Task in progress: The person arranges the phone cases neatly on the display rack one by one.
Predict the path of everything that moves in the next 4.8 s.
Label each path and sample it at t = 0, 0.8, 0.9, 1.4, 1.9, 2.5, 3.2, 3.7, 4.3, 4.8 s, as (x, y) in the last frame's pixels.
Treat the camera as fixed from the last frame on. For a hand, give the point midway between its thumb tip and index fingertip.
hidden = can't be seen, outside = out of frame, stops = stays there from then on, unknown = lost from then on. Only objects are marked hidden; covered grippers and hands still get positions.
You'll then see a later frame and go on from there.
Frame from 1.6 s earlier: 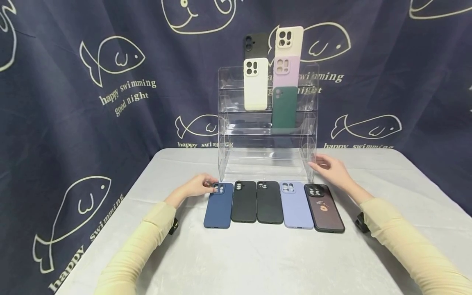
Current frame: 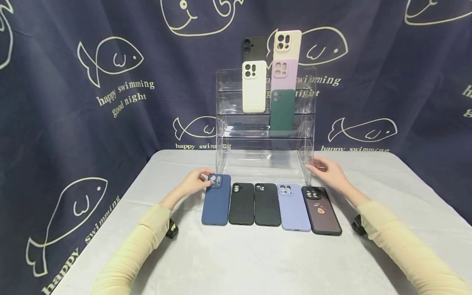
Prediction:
dark blue phone case: (216, 200) (216, 188) (216, 188) (219, 178) (224, 166) (229, 147) (237, 127) (242, 113) (246, 106) (252, 110)
left hand: (217, 179) (215, 166) (214, 165) (215, 156) (220, 144) (223, 126) (232, 104) (236, 91) (239, 87) (245, 92)

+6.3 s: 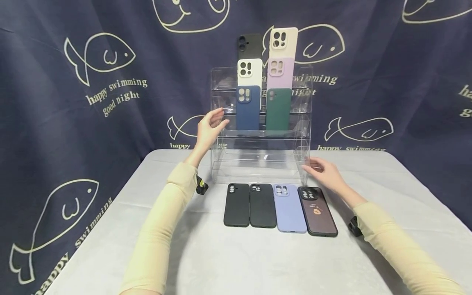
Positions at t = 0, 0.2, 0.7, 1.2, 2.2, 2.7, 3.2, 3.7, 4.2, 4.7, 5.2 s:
black phone case: (237, 205) (237, 205) (237, 205) (237, 205) (237, 205) (237, 205) (236, 205) (234, 208) (234, 213) stops
left hand: (229, 115) (228, 119) (228, 137) (228, 153) (226, 172) (233, 183) (236, 189) (235, 189) (235, 190) (233, 195) (231, 198)

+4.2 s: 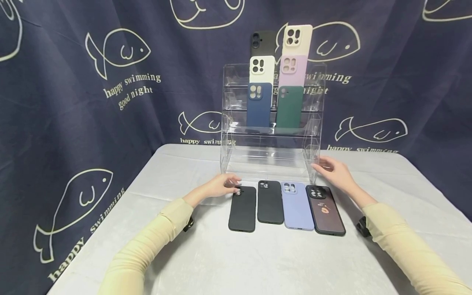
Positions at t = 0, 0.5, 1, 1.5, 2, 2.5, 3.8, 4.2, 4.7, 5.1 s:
black phone case: (243, 208) (243, 210) (242, 211) (242, 211) (243, 205) (243, 196) (251, 154) (259, 147) (269, 137) (279, 132)
left hand: (244, 186) (241, 191) (240, 194) (238, 193) (244, 184) (242, 173) (248, 134) (257, 126) (266, 115) (276, 110)

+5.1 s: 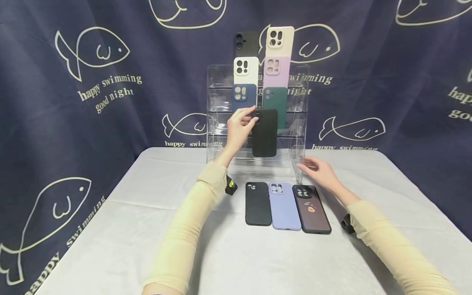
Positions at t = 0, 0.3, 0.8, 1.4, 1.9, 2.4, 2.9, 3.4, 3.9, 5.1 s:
black phone case: (265, 133) (268, 127) (273, 132) stops
left hand: (261, 111) (264, 106) (271, 112) (269, 117) (264, 127) (260, 142) (255, 153) (252, 163) (248, 167) (256, 187)

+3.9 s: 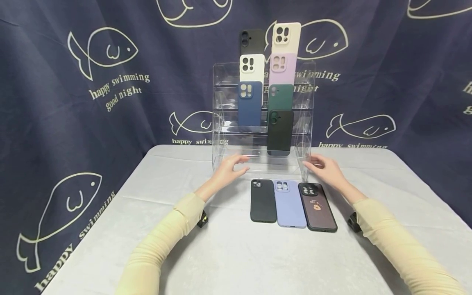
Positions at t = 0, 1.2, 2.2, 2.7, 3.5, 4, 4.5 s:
black phone case: (263, 201) (260, 205) (257, 213) (252, 213) (251, 202) (251, 197) (250, 187)
left hand: (254, 164) (261, 185) (257, 193) (254, 193) (255, 178) (252, 170) (250, 162)

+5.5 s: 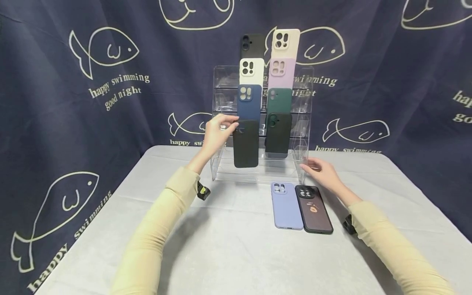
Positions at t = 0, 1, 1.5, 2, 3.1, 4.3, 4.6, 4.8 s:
black phone case: (246, 144) (248, 133) stops
left hand: (242, 121) (244, 111) (244, 114) (233, 124) (214, 155) (217, 160) stops
right hand: (308, 162) (308, 163) (309, 162) (309, 162) (310, 162) (315, 190) (319, 196) (321, 200)

